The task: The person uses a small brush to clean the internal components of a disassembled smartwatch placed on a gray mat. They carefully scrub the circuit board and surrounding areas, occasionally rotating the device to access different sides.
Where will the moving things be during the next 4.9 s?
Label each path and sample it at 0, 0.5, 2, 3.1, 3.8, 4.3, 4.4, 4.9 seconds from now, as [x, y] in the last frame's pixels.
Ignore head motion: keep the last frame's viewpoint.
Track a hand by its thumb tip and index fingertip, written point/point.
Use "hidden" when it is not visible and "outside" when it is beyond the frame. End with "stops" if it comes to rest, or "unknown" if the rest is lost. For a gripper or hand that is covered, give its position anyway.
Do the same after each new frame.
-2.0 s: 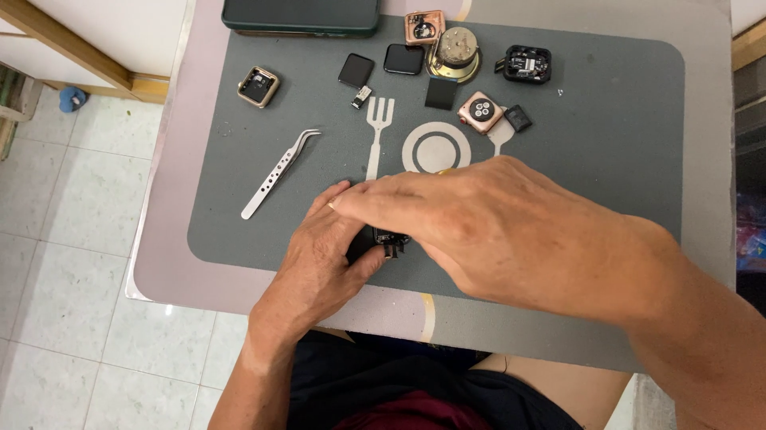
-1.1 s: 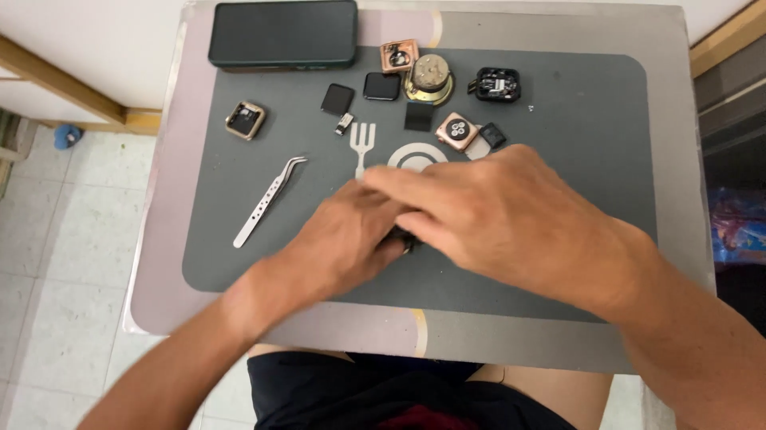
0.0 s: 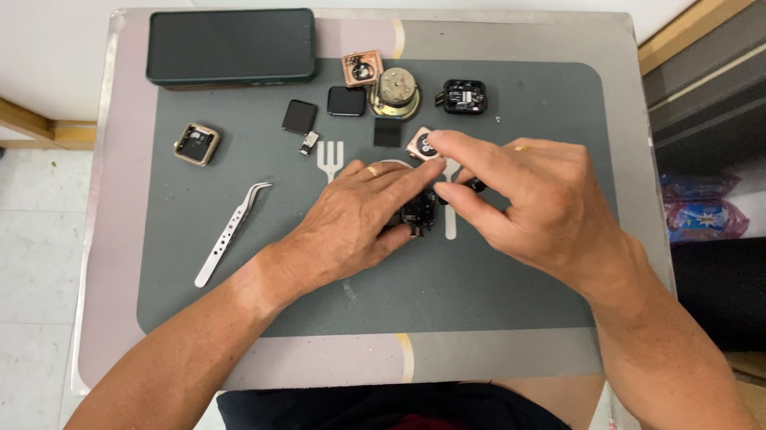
left hand: [404, 230]/[435, 164] [405, 232]/[431, 166] [409, 237]/[430, 163] [409, 235]/[434, 164] [408, 233]/[423, 187] [406, 236]/[432, 157] [406, 236]/[429, 154] [408, 234]/[432, 172]
right hand: [448, 172]/[439, 142] [454, 176]/[434, 140] [465, 180]/[428, 149] [464, 176]/[428, 155] [455, 186]/[415, 172] [450, 164]/[448, 140] [454, 170]/[436, 145] [456, 175]/[429, 163]

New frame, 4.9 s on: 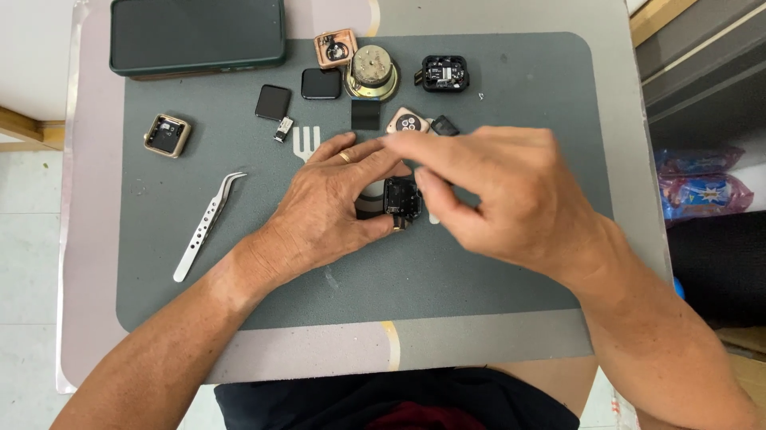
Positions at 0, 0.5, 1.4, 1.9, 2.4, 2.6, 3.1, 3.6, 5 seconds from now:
right hand: [431, 155]/[398, 142] [428, 156]/[403, 134] [454, 173]/[397, 134] [424, 148]/[416, 151] [440, 144]/[411, 142] [449, 163]/[402, 134] [426, 147]/[420, 135] [449, 152]/[412, 127] [455, 171]/[400, 128]

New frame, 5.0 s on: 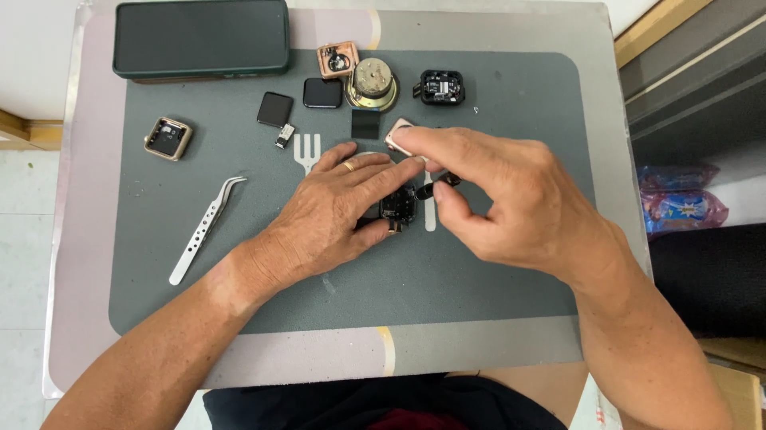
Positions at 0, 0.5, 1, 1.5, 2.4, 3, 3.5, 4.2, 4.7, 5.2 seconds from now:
opened black smartwatch body: [397, 204] [398, 206] [397, 204] [397, 204] [400, 204] [399, 206] [410, 185] [385, 203] [412, 217] [416, 207]
small black pen-shaped brush tool: [438, 185] [447, 187] [437, 187] [447, 186] [445, 185] [442, 183] hidden hidden [478, 193] [463, 189]
left hand: [384, 229]/[416, 163] [385, 229]/[412, 157] [382, 229]/[412, 159] [381, 227]/[413, 160] [386, 230]/[414, 163] [385, 226]/[417, 168] [383, 204]/[420, 148] [375, 220]/[399, 179] [405, 241]/[439, 180] [406, 227]/[444, 167]
right hand: [454, 180]/[403, 138] [432, 162]/[415, 154] [455, 184]/[405, 144] [439, 159]/[418, 143] [441, 166]/[415, 143] [446, 176]/[406, 140] [469, 186]/[463, 153] [436, 186]/[429, 198] [452, 198]/[417, 171] [461, 195]/[403, 134]

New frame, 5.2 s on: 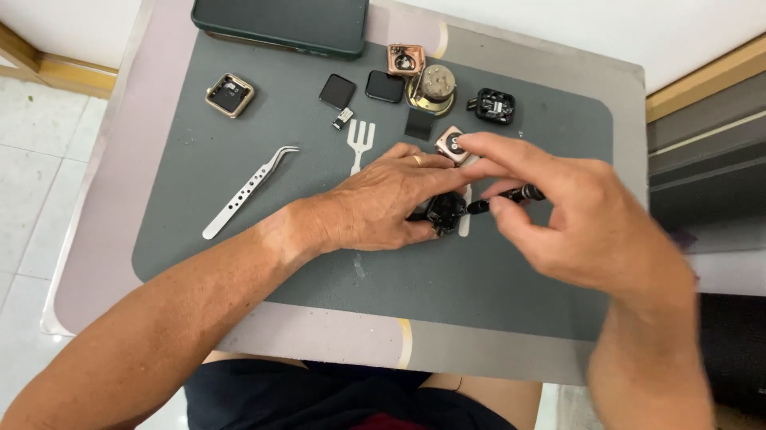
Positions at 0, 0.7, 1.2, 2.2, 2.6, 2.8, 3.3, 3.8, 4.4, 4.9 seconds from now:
left hand: [432, 229]/[479, 179] [427, 232]/[477, 167] [422, 235]/[469, 171] [421, 236]/[469, 173] [426, 235]/[460, 182] [421, 233]/[464, 176] [423, 234]/[464, 176] [420, 237]/[470, 169] [421, 237]/[472, 174] [424, 234]/[459, 184]
right hand: [503, 204]/[462, 139] [483, 193]/[464, 129] [473, 187]/[456, 169] [484, 190]/[475, 149] [487, 208]/[463, 157] [471, 196]/[473, 139] [469, 180]/[477, 157] [495, 190]/[474, 139] [495, 196]/[467, 150] [490, 182]/[468, 164]

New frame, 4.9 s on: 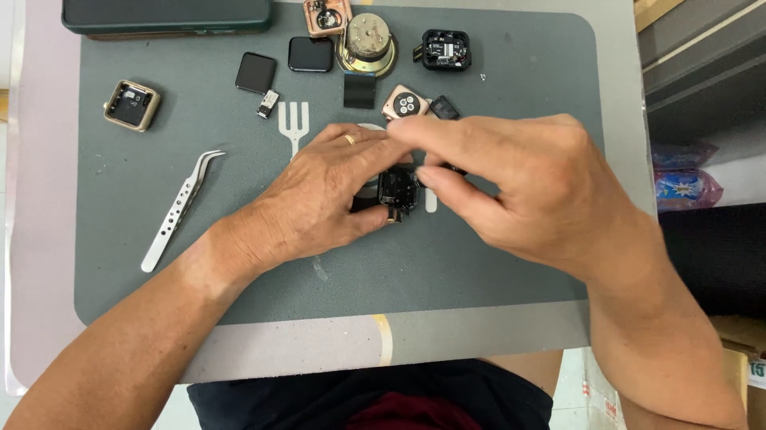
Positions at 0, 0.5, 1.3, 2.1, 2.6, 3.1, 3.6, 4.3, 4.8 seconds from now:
small black pen-shaped brush tool: [449, 170] [442, 172] hidden [428, 191] [443, 183] [445, 181] [437, 175] [427, 189] [422, 184]
left hand: [388, 215]/[414, 152] [379, 215]/[417, 140] [380, 216]/[405, 170] [380, 214]/[418, 149] [382, 215]/[419, 163] [382, 215]/[409, 161] [377, 214]/[415, 159] [372, 212]/[411, 160] [370, 208]/[422, 158]
right hand: [437, 149]/[403, 133] [455, 162]/[402, 124] [426, 172]/[380, 155] [442, 190]/[374, 160] [430, 170]/[389, 149] [416, 167]/[400, 142] [435, 174]/[394, 128] [437, 182]/[389, 164] [414, 166]/[392, 160]

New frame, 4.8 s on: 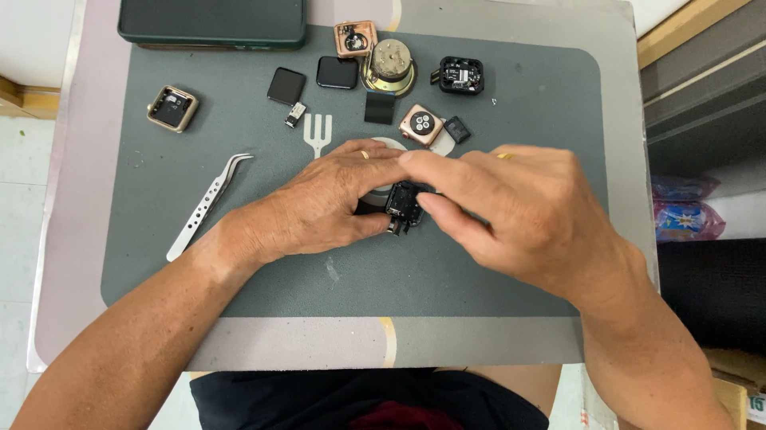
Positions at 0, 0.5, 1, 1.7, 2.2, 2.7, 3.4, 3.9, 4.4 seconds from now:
small black pen-shaped brush tool: [440, 193] [435, 188] [449, 194] [461, 192] [459, 188] hidden hidden hidden hidden
right hand: [432, 177]/[414, 169] [443, 181]/[409, 159] [447, 182]/[419, 164] [440, 173]/[429, 165] [430, 175]/[426, 152] [422, 189]/[410, 172] [423, 188]/[405, 177] [418, 191]/[410, 183] [420, 192]/[407, 190]

